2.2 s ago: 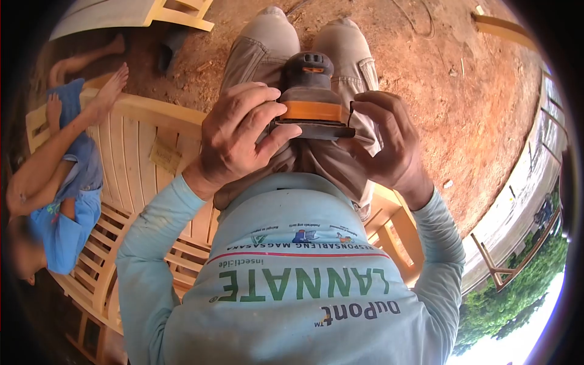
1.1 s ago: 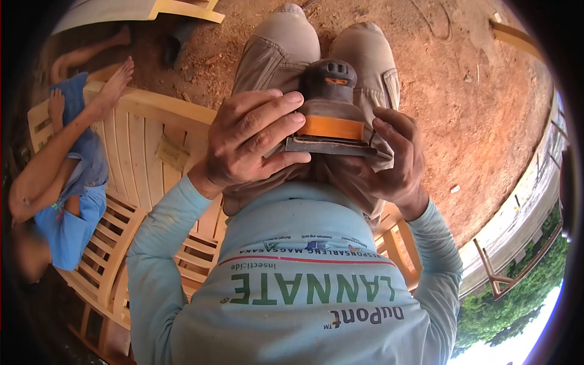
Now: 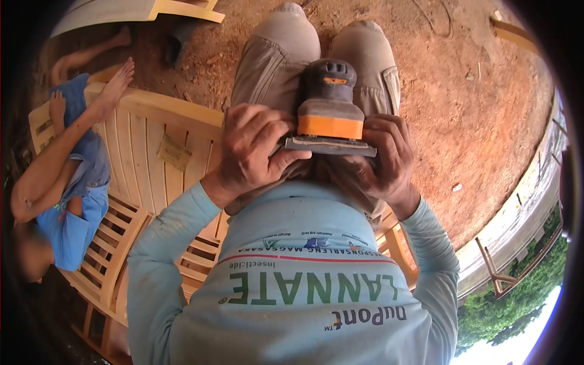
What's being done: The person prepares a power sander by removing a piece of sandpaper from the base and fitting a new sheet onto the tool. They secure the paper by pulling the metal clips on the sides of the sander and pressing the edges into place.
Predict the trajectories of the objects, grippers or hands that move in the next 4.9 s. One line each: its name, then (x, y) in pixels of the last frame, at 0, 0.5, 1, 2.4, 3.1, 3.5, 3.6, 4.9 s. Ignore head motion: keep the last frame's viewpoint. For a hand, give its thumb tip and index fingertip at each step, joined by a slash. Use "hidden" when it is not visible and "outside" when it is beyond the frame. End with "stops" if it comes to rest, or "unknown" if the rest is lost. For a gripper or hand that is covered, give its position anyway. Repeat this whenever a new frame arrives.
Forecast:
left hand: (310, 154)/(288, 127) (312, 156)/(283, 134) (314, 155)/(287, 132) (304, 125)/(290, 131) (281, 149)/(279, 143) (281, 150)/(279, 145) (281, 150)/(279, 146) (314, 97)/(307, 142)
right hand: (343, 155)/(362, 130) (345, 153)/(362, 131) (344, 151)/(361, 131) (345, 160)/(365, 129) (345, 160)/(365, 130) (345, 160)/(365, 129) (344, 161)/(365, 129) (360, 104)/(377, 143)

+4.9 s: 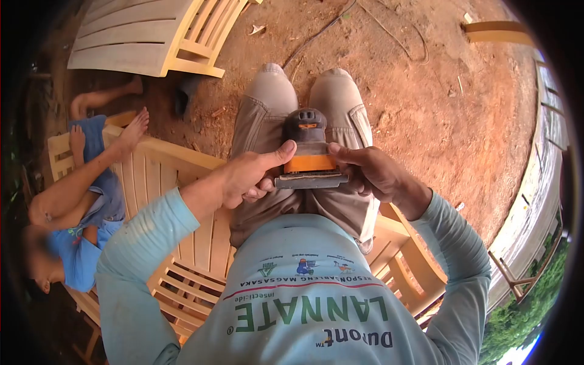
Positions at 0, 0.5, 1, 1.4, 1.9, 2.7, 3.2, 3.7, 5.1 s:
orange and black power sander: (308, 151) (307, 152) (305, 151) (306, 152) (306, 150) (234, 210) (224, 212) (282, 199) (304, 186)
sandpaper sheet: (310, 182) (309, 184) (308, 183) (307, 182) (307, 182) (204, 222) (186, 213) (262, 174) (307, 155)
left hand: (291, 142)/(291, 179) (297, 144)/(287, 166) (275, 193)/(267, 177) (285, 190)/(274, 177) (297, 187)/(283, 171) (199, 170)/(212, 169) (150, 148)/(224, 149) (280, 229)/(279, 166) (308, 184)/(299, 146)
right hand: (329, 143)/(348, 172) (329, 141)/(332, 161) (345, 185)/(352, 168) (334, 184)/(342, 174) (326, 188)/(342, 163) (255, 287)/(219, 254) (262, 253)/(244, 174) (274, 243)/(309, 183) (351, 157)/(343, 143)

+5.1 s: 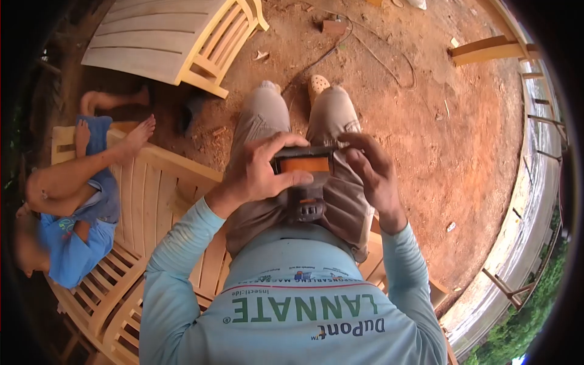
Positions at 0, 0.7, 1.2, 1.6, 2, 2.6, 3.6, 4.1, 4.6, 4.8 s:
sandpaper sheet: (308, 151) (299, 147) (308, 138) (307, 134) (289, 136) (292, 138) (306, 140) (305, 145) (301, 148) (301, 149)
left hand: (309, 178)/(302, 143) (284, 148)/(287, 139) (303, 139)/(303, 127) (302, 128)/(295, 127) (272, 83)/(263, 82) (264, 93)/(264, 94) (299, 140)/(299, 134) (299, 145)/(297, 138) (284, 145)/(293, 143) (285, 145)/(292, 142)
right hand: (346, 151)/(339, 142) (315, 144)/(311, 139) (315, 129)/(313, 131) (312, 134)/(309, 131) (310, 132)/(310, 130) (314, 136)/(311, 133) (319, 142)/(316, 135) (315, 146)/(314, 139) (320, 152)/(314, 144) (320, 154)/(312, 147)

